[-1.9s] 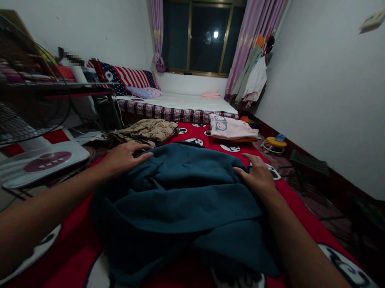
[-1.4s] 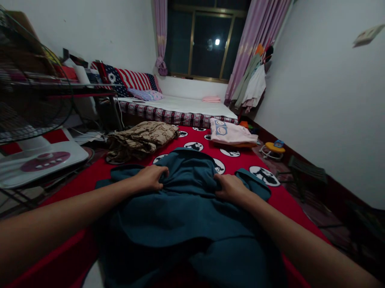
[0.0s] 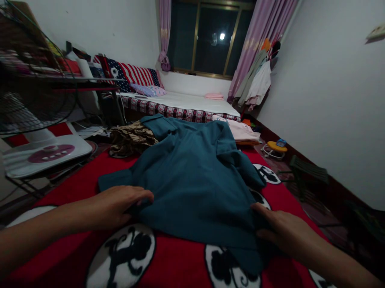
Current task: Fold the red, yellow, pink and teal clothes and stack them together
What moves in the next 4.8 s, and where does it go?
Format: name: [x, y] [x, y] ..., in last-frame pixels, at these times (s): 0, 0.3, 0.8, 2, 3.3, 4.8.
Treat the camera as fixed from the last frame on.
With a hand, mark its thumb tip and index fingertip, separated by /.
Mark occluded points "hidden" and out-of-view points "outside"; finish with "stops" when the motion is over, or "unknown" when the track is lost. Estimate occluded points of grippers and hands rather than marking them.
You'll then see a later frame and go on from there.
teal jacket: [192, 180] [198, 151] [191, 149] [189, 148] [193, 153] [187, 168]
right hand: [262, 231]/[249, 211] [267, 147]/[264, 147] [227, 167]/[224, 162] [215, 184]/[213, 177] [226, 189]/[214, 184] [198, 246]/[197, 223]

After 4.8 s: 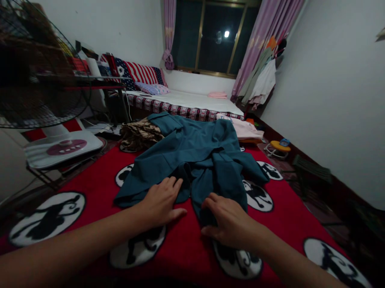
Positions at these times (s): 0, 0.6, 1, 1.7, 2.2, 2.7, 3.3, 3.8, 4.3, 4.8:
teal jacket: [194, 162] [196, 167] [199, 169] [199, 173] [197, 174] [197, 172] [202, 179] [201, 191] [199, 188] [195, 195]
left hand: [184, 210]/[184, 183] [195, 228]/[208, 235] [180, 184]/[187, 164] [153, 194]/[165, 182] [123, 176]/[130, 171] [181, 208]/[188, 200] [146, 180]/[158, 181] [150, 188]/[154, 184] [148, 175]/[157, 163] [122, 203]/[139, 202]
right hand: [205, 231]/[203, 211] [215, 198]/[216, 201] [227, 174]/[232, 162] [276, 201]/[272, 190] [253, 239]/[236, 215] [241, 225]/[227, 220] [267, 199]/[261, 198] [272, 206]/[269, 203] [256, 200]/[247, 189] [279, 234]/[263, 219]

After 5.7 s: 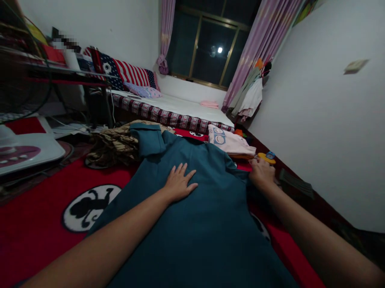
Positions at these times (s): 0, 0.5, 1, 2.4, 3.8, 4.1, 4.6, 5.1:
teal jacket: [196, 208] [196, 199] [193, 201] [184, 198] [177, 231] [211, 218] [204, 202] [209, 195]
left hand: [198, 185]/[195, 171] [198, 185]/[196, 171] [197, 184]/[195, 171] [153, 117]/[150, 122] [78, 244]/[84, 224] outside/[197, 275] [192, 172]/[183, 155] [195, 180]/[185, 165]
right hand: [251, 168]/[249, 164] [212, 163]/[213, 156] unknown

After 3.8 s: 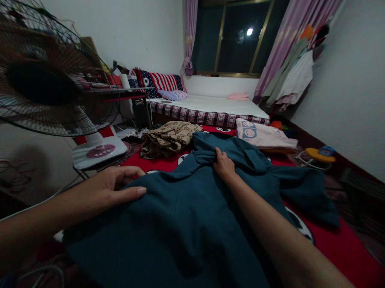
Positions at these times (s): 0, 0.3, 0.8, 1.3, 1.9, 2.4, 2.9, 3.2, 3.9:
teal jacket: [208, 208] [238, 202] [232, 192] [237, 186] [233, 181] [231, 179] [233, 180] [236, 188] [233, 209]
left hand: [153, 193]/[151, 187] [223, 250]/[225, 228] [220, 164]/[211, 149] [223, 172]/[213, 159] [223, 172]/[216, 159] [223, 172]/[215, 157] [222, 172]/[213, 159] stops
right hand: [217, 162]/[215, 150] [241, 143]/[238, 138] [250, 164]/[244, 159] [212, 144]/[217, 132] [229, 141]/[228, 138] [211, 130]/[212, 130] [208, 137]/[212, 132] [208, 146]/[208, 140] [235, 193]/[218, 186]

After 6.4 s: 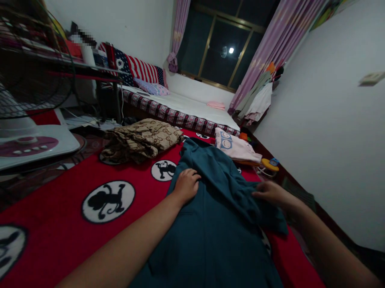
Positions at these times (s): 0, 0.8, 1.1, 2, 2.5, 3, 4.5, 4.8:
teal jacket: [214, 212] [211, 209] [212, 211] [213, 215] [207, 217] [210, 208] [212, 207] [212, 202]
left hand: [197, 182]/[201, 179] [195, 180]/[201, 177] [196, 180]/[201, 178] [194, 175]/[199, 173] [175, 157]/[179, 160] [185, 163]/[185, 156] [200, 165]/[199, 157] [196, 158]/[195, 153]

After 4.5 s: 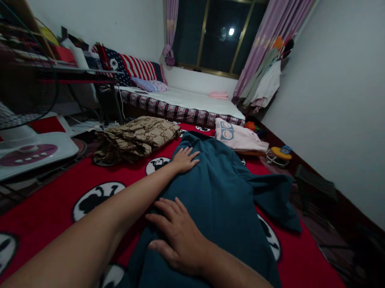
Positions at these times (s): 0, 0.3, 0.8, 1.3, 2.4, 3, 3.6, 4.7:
teal jacket: [211, 204] [212, 199] [212, 204] [204, 212] [194, 228] [199, 224] [185, 218] [196, 185]
left hand: [199, 160]/[198, 151] [195, 153]/[194, 147] [200, 170]/[200, 159] [198, 169]/[196, 158] [200, 178]/[197, 179] [194, 170]/[200, 160] [167, 138]/[173, 141] [201, 151]/[197, 150]
right hand: [148, 249]/[147, 216] [155, 234]/[161, 199] [169, 214]/[164, 209] [263, 185]/[269, 178] [277, 234]/[268, 224] outside/[274, 260] outside/[215, 249] [232, 153]/[227, 140]

